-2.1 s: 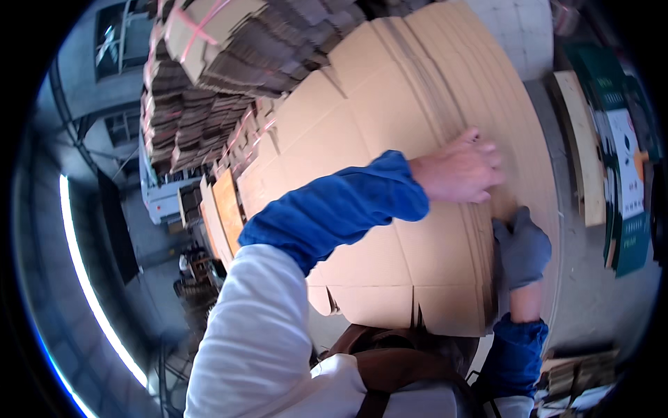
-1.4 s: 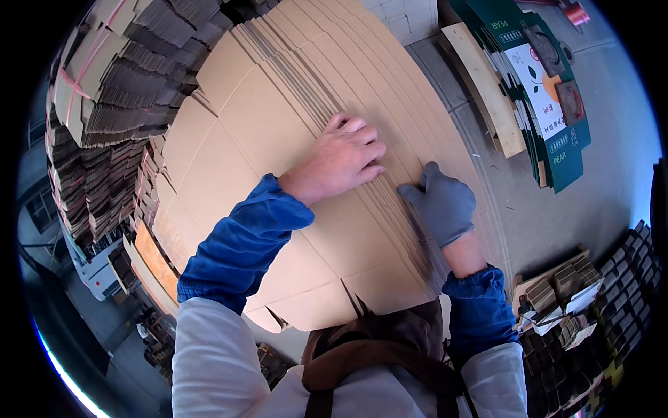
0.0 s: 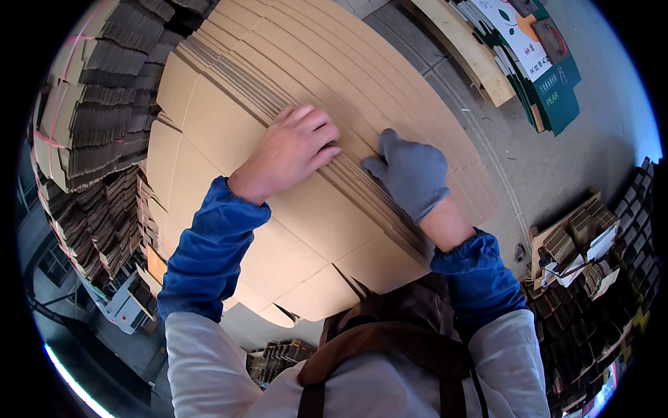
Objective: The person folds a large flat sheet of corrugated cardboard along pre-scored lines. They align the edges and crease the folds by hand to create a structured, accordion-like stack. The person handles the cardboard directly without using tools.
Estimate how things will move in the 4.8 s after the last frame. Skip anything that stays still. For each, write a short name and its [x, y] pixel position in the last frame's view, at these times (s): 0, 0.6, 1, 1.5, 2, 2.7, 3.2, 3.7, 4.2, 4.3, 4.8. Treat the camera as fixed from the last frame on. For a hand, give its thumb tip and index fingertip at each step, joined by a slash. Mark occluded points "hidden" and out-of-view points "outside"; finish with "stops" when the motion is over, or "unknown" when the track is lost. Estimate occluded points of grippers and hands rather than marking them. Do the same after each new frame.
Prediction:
stack of flat brown cardboard sheets: [313, 157] [302, 146] [294, 144] [311, 158] [316, 160] [315, 166] [320, 170] [319, 165] [317, 162] [314, 161] [301, 154]
left hand: [335, 151]/[329, 142] [337, 160]/[330, 149] [334, 163]/[326, 152] [332, 164]/[322, 155] [328, 169]/[318, 161] [328, 171]/[319, 162] [324, 174]/[315, 167] [316, 182]/[320, 168] [312, 196]/[315, 181] [311, 196]/[314, 181] [314, 201]/[316, 186]
right hand: [368, 163]/[389, 151] [368, 163]/[388, 151] [372, 162]/[391, 151] [359, 174]/[379, 165] [358, 175]/[377, 166] [354, 185]/[373, 175] [357, 182]/[375, 173] [352, 196]/[366, 193] [354, 212]/[354, 208] [355, 211]/[354, 209] [356, 199]/[355, 194]

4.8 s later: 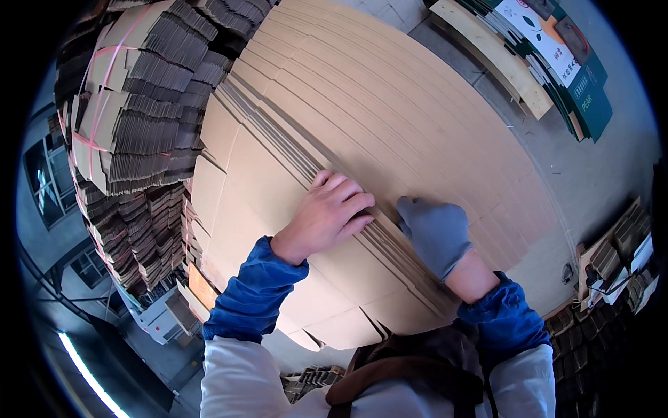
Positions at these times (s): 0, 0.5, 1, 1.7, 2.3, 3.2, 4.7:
stack of flat brown cardboard sheets: [355, 172] [344, 183] [343, 178] [355, 174] [353, 179] [345, 190] [355, 204]
left hand: [368, 220]/[370, 204] [366, 218]/[367, 206] [363, 219]/[365, 206] [326, 155]/[319, 148] [334, 140]/[329, 133] [374, 219]/[376, 194] [367, 225]/[362, 209]
right hand: [411, 219]/[410, 214] [409, 220]/[416, 210] [400, 223]/[411, 219] [399, 220]/[406, 213] [410, 208]/[415, 199] [415, 211]/[412, 203] [396, 225]/[408, 206]

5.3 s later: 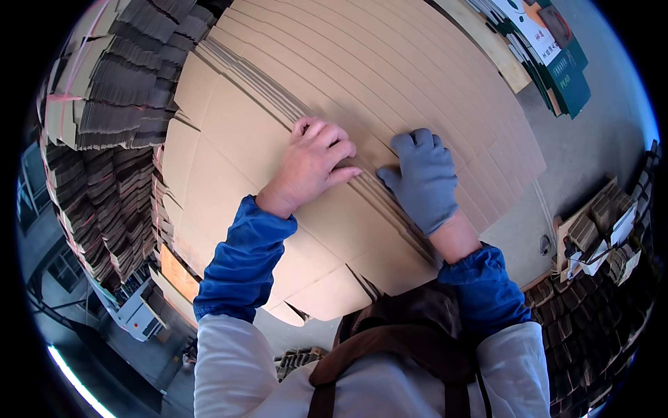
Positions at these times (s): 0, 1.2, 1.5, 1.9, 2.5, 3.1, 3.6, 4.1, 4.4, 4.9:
stack of flat brown cardboard sheets: [344, 141] [347, 155] [345, 158] [346, 156] [337, 148] [318, 153] [313, 150] [315, 153] [316, 147] [321, 150]
left hand: [352, 173]/[348, 156] [342, 181]/[335, 168] [338, 184]/[333, 173] [337, 183]/[332, 174] [338, 184]/[331, 176] [341, 208]/[316, 196] [336, 210]/[315, 202] [333, 203]/[314, 198] [334, 203]/[315, 196] [343, 201]/[325, 194]
right hand: [386, 171]/[398, 147] [378, 179]/[388, 144] [370, 186]/[381, 149] [368, 189]/[376, 149] [370, 188]/[378, 148] [357, 198]/[360, 148] [358, 195]/[360, 150] [354, 204]/[365, 200] [357, 201]/[363, 197] [365, 192]/[371, 181]

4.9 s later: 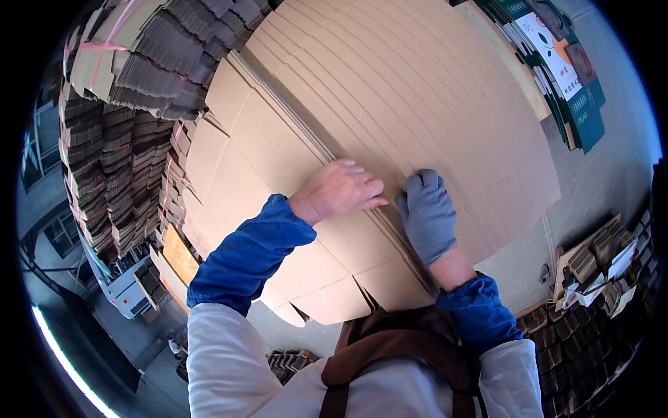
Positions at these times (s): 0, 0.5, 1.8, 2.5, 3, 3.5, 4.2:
stack of flat brown cardboard sheets: [365, 152] [368, 164] [368, 169] [370, 167] [361, 161] [356, 163] [361, 179]
left hand: [380, 203]/[365, 194] [361, 208]/[366, 191] [354, 226]/[354, 205] [353, 222]/[355, 196] [346, 237]/[332, 211] [366, 230]/[352, 204] [347, 222]/[356, 202]
right hand: [400, 198]/[408, 188] [402, 204]/[410, 200] [386, 219]/[389, 219] [387, 216]/[390, 217] [380, 216]/[388, 216] [388, 213]/[396, 211] [381, 217]/[398, 205]

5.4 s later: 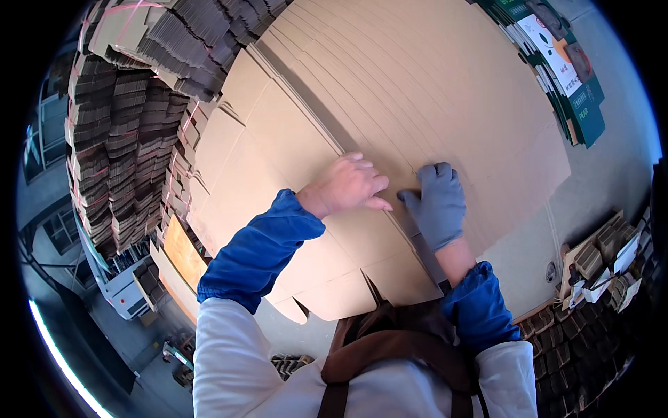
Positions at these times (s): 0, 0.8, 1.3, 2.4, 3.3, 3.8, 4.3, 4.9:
stack of flat brown cardboard sheets: [376, 146] [379, 159] [380, 157] [381, 160] [369, 152] [354, 163] [339, 164] [338, 168]
left hand: [388, 210]/[370, 190] [366, 210]/[378, 194] [364, 208]/[375, 194] [364, 211]/[368, 197] [365, 225]/[353, 209] [358, 219]/[362, 203] [364, 215]/[369, 200] [356, 222]/[361, 201]
right hand: [406, 195]/[422, 177] [394, 204]/[409, 199] [390, 206]/[408, 197] [385, 206]/[405, 198] [383, 215]/[394, 215] [381, 220]/[384, 220] [390, 211]/[393, 210] [384, 203]/[389, 200]

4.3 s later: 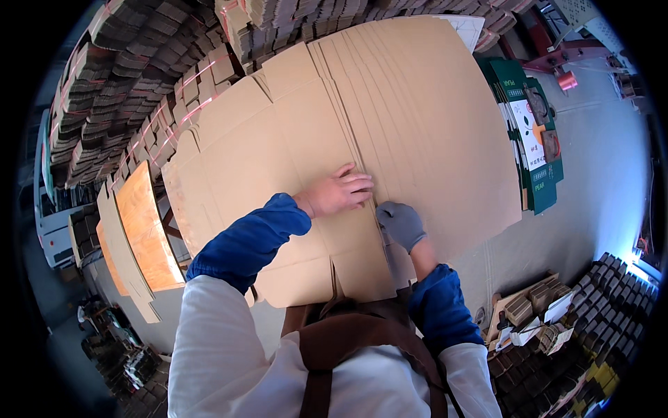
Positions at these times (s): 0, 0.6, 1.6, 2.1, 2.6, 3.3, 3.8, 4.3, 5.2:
stack of flat brown cardboard sheets: [350, 162] [348, 164] [384, 148] [430, 140] [431, 128] [439, 128] [457, 133] [442, 127] [442, 127]
left hand: [359, 209]/[367, 197] [349, 214]/[359, 197] [352, 210]/[354, 187] [479, 182]/[488, 165] [497, 174]/[499, 165] stops
right hand: [379, 213]/[379, 214] [373, 206]/[376, 205] [472, 187]/[481, 174] [502, 177]/[495, 177] [498, 188]/[495, 194] [502, 190]/[498, 194] [506, 187]/[504, 192] [503, 188]/[500, 193] [504, 187]/[500, 188]

